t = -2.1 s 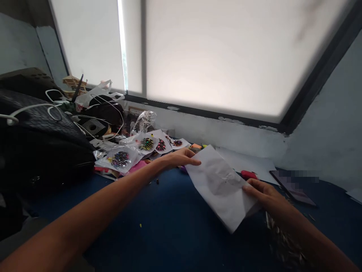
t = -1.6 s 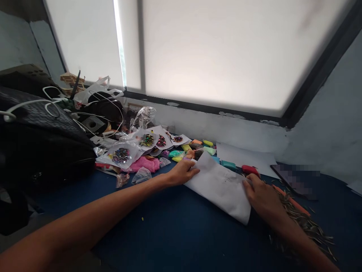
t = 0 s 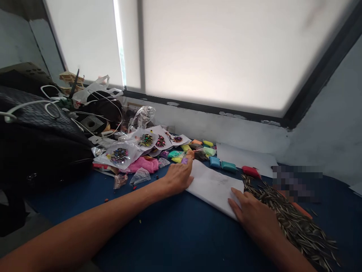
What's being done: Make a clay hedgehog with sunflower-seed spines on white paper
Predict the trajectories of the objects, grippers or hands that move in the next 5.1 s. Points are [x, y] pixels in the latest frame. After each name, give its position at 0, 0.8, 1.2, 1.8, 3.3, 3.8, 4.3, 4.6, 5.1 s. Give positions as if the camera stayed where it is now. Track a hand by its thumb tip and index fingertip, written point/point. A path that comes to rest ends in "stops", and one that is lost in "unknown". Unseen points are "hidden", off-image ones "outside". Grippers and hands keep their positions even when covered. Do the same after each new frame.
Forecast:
folded white paper sheet: [215, 189] [211, 185] [214, 187] [218, 190] [229, 187] [222, 207] [219, 211] [205, 213] [205, 216]
left hand: [190, 174]/[190, 162] [227, 207]/[226, 190] [213, 194]/[210, 177] [205, 192]/[204, 177] [210, 167]/[209, 171] [204, 148]/[199, 159] [203, 157]/[193, 166] [205, 163]/[196, 169] [208, 164]/[196, 172]
right hand: [232, 197]/[230, 192] [230, 194]/[226, 183] [213, 203]/[216, 187] [204, 218]/[207, 194] [247, 189]/[235, 189] [249, 183]/[241, 188] [241, 188]/[230, 195] [232, 195]/[232, 205] [203, 177]/[206, 194]

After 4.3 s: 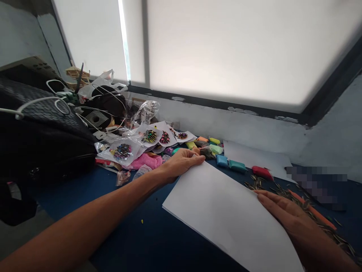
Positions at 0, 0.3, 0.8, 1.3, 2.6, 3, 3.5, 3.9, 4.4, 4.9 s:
folded white paper sheet: [229, 218] [212, 219] [213, 222] [210, 203] [234, 182] [231, 208] [230, 198] [247, 174] [213, 213] [217, 220]
left hand: [211, 156]/[200, 166] [213, 163]/[203, 169] [217, 165]/[203, 173] [205, 144]/[199, 154] [203, 163]/[200, 154] [208, 160]/[205, 156] [213, 184]/[212, 188] [211, 160]/[214, 167] [195, 167]/[189, 173] [196, 188]/[195, 187]
right hand: [256, 193]/[241, 199] [244, 200]/[243, 210] [211, 179]/[214, 196] [247, 190]/[253, 217] unknown

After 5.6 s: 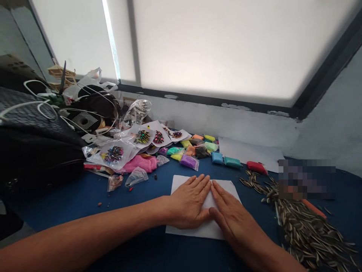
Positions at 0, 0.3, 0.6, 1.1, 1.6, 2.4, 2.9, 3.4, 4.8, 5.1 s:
folded white paper sheet: [206, 207] [208, 208] [208, 208] [208, 208] [208, 208] [208, 208] [204, 208] [203, 188] [204, 195] [206, 195]
left hand: [216, 212]/[212, 184] [218, 213]/[216, 187] [218, 215]/[215, 185] [218, 215]/[213, 183] [211, 202]/[207, 178] [202, 192]/[205, 183] [201, 189]/[199, 179] [196, 166]/[199, 167] [199, 171]/[198, 174] [199, 169]/[200, 171]
right hand: [205, 209]/[208, 187] [215, 197]/[220, 181] [223, 195]/[231, 181] [212, 204]/[216, 185] [209, 208]/[210, 186] [221, 201]/[226, 184] [228, 202]/[229, 189] [282, 190]/[287, 204] unknown

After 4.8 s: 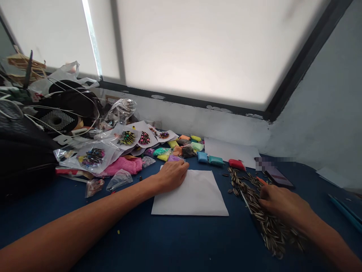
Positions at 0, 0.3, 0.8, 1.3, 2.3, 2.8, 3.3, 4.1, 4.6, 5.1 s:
folded white paper sheet: [189, 193] [190, 192] [184, 190] [185, 194] [184, 209] [180, 190] [182, 187] stops
slim silver craft knife: hidden [256, 187] [256, 183] [239, 182] [236, 190] [226, 194] [226, 199] [225, 202] [225, 205] [227, 205]
left hand: [185, 170]/[184, 173] [185, 168]/[186, 170] [181, 168]/[182, 170] [179, 165]/[177, 169] [213, 216]/[207, 185] [195, 216]/[209, 200] [202, 196]/[204, 181] [200, 196]/[210, 183] [200, 197]/[210, 189] [203, 196]/[214, 194]

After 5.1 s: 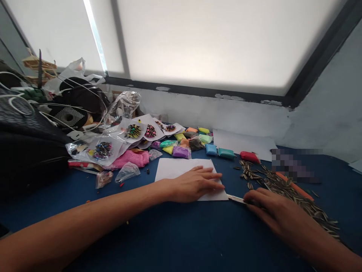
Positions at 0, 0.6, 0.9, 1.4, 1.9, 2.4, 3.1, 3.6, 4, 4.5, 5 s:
slim silver craft knife: [240, 200] [241, 205] [240, 205] [240, 205] [236, 205] [234, 206] [231, 205] [227, 205] [223, 204] [213, 203] [207, 206]
left hand: [213, 190]/[225, 188] [217, 197]/[227, 194] [217, 197]/[228, 196] [212, 194]/[227, 195] [208, 195]/[226, 195] [208, 194]/[225, 195] [203, 191]/[214, 196] [202, 192]/[214, 198] [201, 191]/[214, 198] [198, 189]/[213, 195] [194, 187]/[213, 193]
right hand: [247, 202]/[243, 206] [250, 210]/[242, 208] [250, 211]/[243, 210] [248, 212]/[240, 209] [245, 210]/[238, 209] [240, 210]/[235, 210] [238, 209]/[236, 211] [231, 208]/[231, 212] [229, 207]/[230, 212] [219, 206]/[221, 212] [214, 206]/[215, 213]

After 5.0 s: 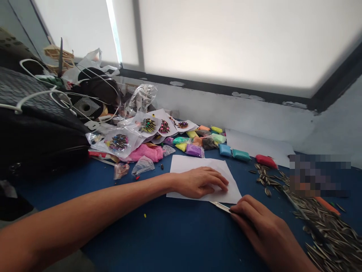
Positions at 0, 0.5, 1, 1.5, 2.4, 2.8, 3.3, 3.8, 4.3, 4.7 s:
folded white paper sheet: [203, 178] [203, 178] [210, 180] stops
slim silver craft knife: [225, 209] [223, 206] [233, 209] [229, 208] [217, 207] [212, 208] [204, 211] [210, 209] [201, 208] [199, 208]
left hand: [210, 188]/[230, 196] [213, 189]/[230, 190] [217, 194]/[223, 192] [213, 193]/[224, 188] unknown
right hand: [233, 210]/[232, 217] [232, 207]/[230, 213] [241, 211]/[238, 215] [238, 210]/[236, 215] [226, 209]/[225, 214] [221, 210]/[219, 217] [215, 212]/[213, 219] [220, 212]/[218, 216] [210, 209]/[208, 216] [207, 209]/[205, 216]

